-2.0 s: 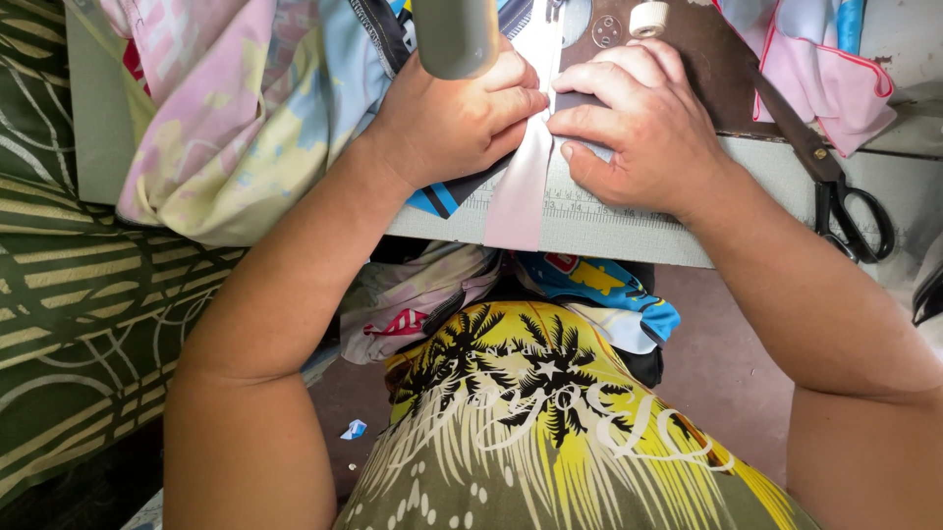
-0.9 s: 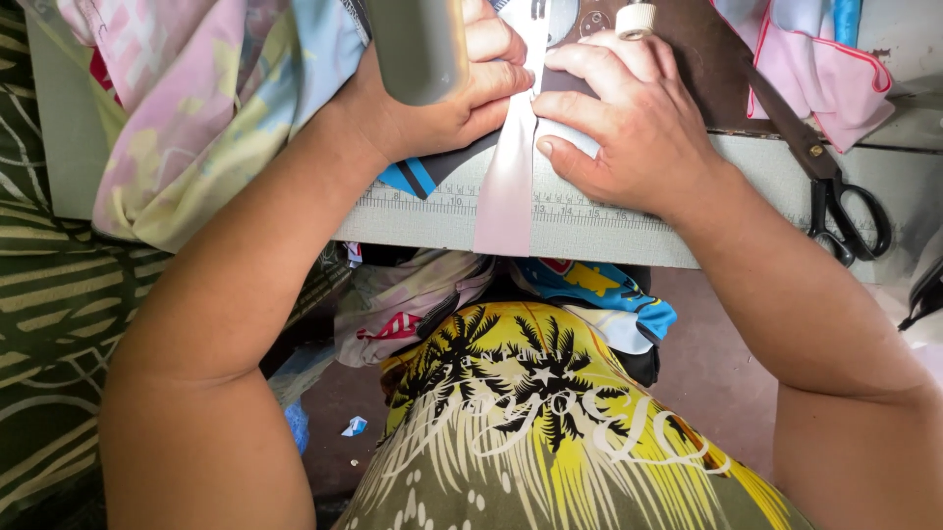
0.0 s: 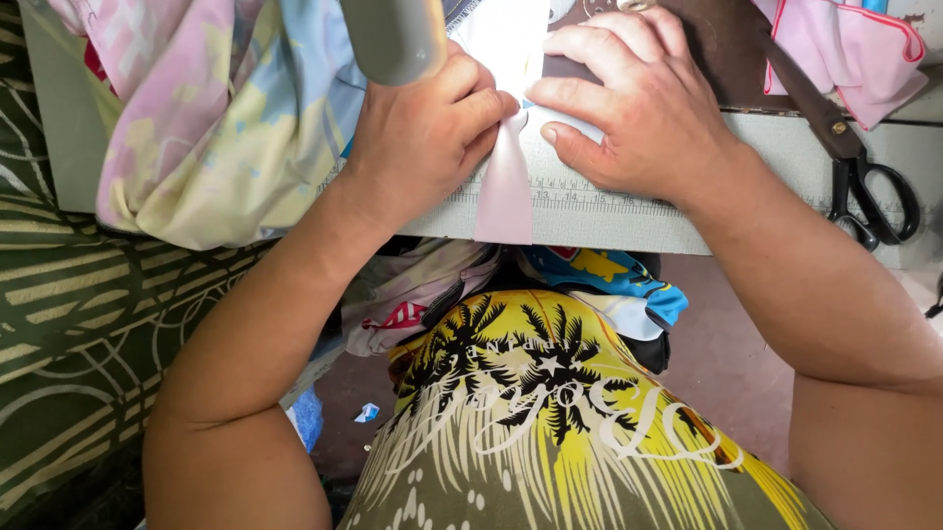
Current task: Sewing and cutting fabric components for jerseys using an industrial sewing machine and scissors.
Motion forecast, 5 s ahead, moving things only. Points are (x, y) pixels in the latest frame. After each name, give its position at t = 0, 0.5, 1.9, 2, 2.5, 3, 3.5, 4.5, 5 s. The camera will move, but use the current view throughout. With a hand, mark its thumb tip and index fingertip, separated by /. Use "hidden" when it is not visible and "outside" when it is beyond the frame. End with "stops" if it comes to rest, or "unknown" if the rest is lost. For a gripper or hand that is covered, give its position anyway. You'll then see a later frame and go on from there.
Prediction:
pastel and blue printed jersey: (243, 118) (232, 120) (251, 108) (254, 104) (256, 103) (241, 113) (234, 121) (222, 124) (212, 123)
left hand: (498, 112)/(507, 107) (488, 108)/(502, 103) (521, 116)/(513, 119) (519, 115)/(513, 121) (524, 121)/(526, 138) (521, 135)/(512, 149) (510, 149)/(520, 135) (524, 133)/(495, 93) (515, 109)/(501, 65)
right hand: (548, 124)/(539, 95) (548, 121)/(538, 102) (560, 126)/(550, 108) (561, 126)/(549, 107) (560, 123)/(550, 110) (561, 125)/(539, 87) (556, 122)/(544, 118) (549, 139)/(537, 111) (544, 117)/(540, 88)

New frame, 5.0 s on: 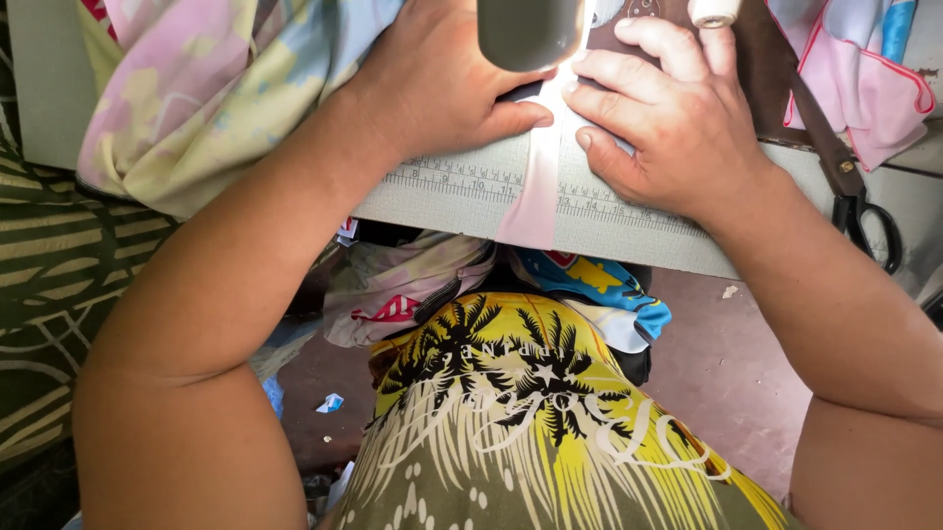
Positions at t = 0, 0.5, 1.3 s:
pastel and blue printed jersey: (228, 88) (221, 76) (219, 41)
left hand: (549, 113)/(542, 67) (563, 54)/(532, 18) (556, 76)/(541, 30)
right hand: (579, 126)/(576, 95) (597, 76)/(589, 65) (598, 97)/(586, 68)

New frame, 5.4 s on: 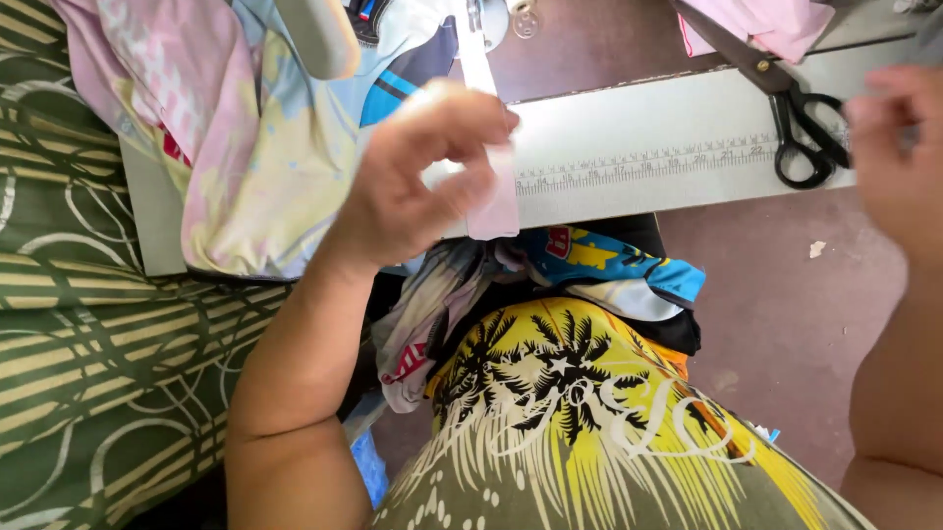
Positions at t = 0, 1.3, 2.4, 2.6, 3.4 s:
pink fabric binding strip: (494, 169) (392, 139) (392, 178) (393, 176) (380, 121)
black-handled tailor scissors: (772, 77) (693, 117) (427, 165) (429, 164) (422, 184)
left hand: (480, 158)/(497, 135) (454, 233)/(425, 197) (426, 266)/(416, 266) (427, 265)/(417, 263) (375, 161)/(382, 155)

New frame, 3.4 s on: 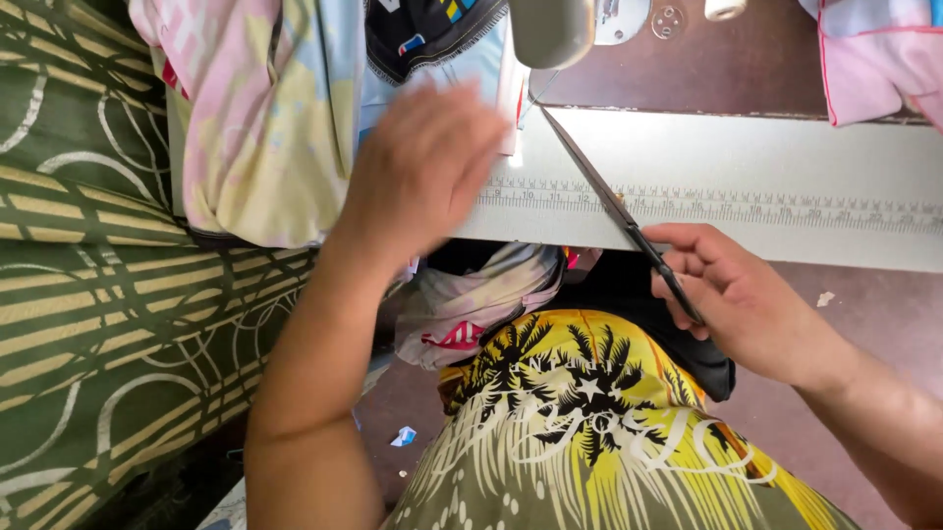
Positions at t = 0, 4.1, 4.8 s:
pastel and blue printed jersey: (295, 118) hidden (322, 155)
black-handled tailor scissors: (625, 218) (772, 130) (855, 53)
right hand: (675, 275)/(644, 234) (822, 207)/(835, 152) (900, 140)/(902, 94)

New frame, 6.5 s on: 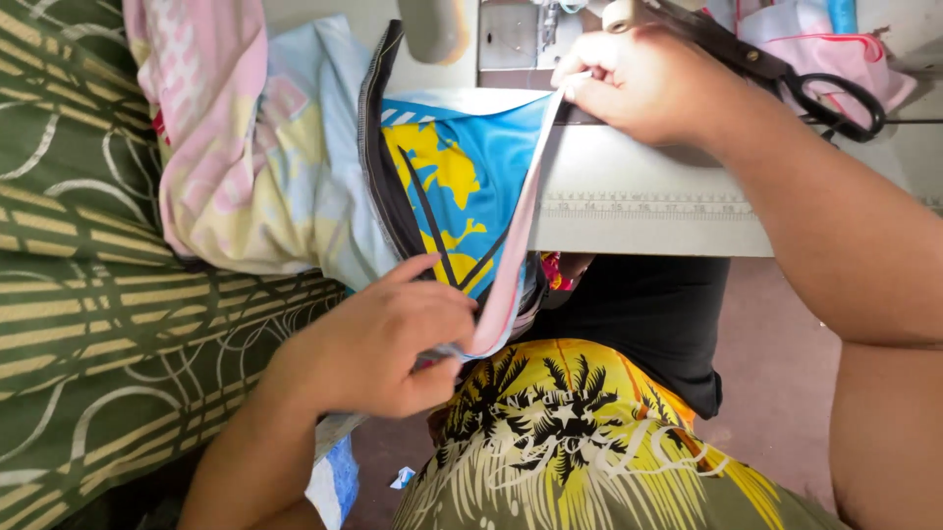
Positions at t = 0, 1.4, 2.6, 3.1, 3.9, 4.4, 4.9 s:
pastel and blue printed jersey: (332, 162) (342, 104) (373, 119) (379, 183) (364, 273) (378, 229) (356, 172)
pink fabric binding strip: (519, 228) (539, 165) (546, 163) (550, 184) (502, 239) (504, 237) (555, 180)
left hand: (451, 348)/(454, 348) (553, 89)/(547, 58) (552, 73)/(547, 50) (550, 284)/(541, 288) (449, 335)/(440, 347) (458, 335)/(443, 347) (531, 97)/(548, 57)
right hand: (567, 86)/(567, 90) (574, 81)/(570, 58) (568, 73)/(575, 46) (570, 79)/(590, 63) (562, 110)/(525, 70) (540, 101)/(514, 92) (554, 205)/(537, 201)

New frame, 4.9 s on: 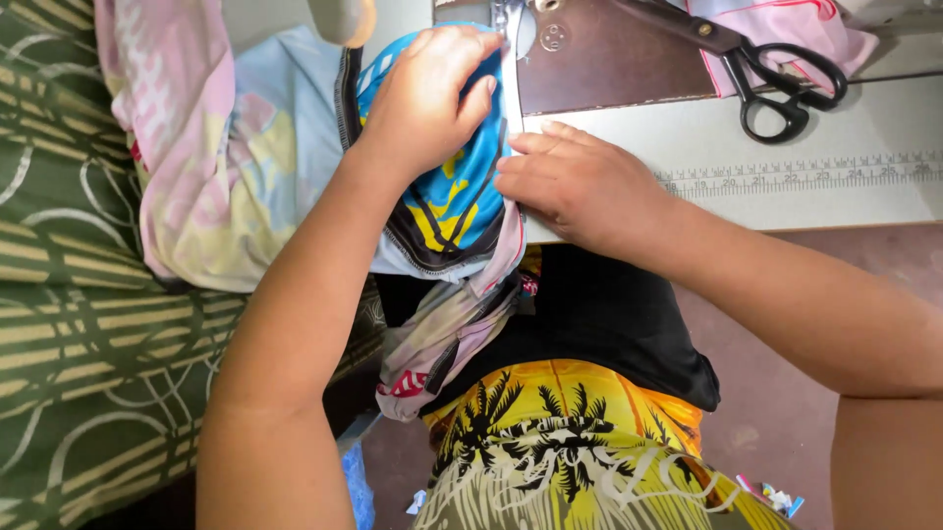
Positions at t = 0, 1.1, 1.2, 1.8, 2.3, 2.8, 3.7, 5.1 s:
pastel and blue printed jersey: (302, 162) (295, 179) (295, 180) (294, 184) (300, 171) (295, 168) (288, 184) (288, 179)
pink fabric binding strip: (511, 162) (512, 205) (511, 211) (512, 216) (512, 212) (510, 211) (505, 199) (500, 166)
left hand: (487, 87)/(499, 46) (506, 145)/(513, 119) (503, 158)/(513, 133) (485, 174)/(515, 135) (487, 169)/(517, 128) (485, 160)/(514, 119) (485, 152)/(501, 115) (448, 42)/(449, 64)
right hand: (521, 191)/(503, 189) (516, 197)/(506, 192) (518, 200)/(508, 198) (521, 200)/(509, 197) (519, 189)/(509, 186) (516, 181)/(507, 178) (510, 159)/(501, 162) (500, 76)/(487, 79)

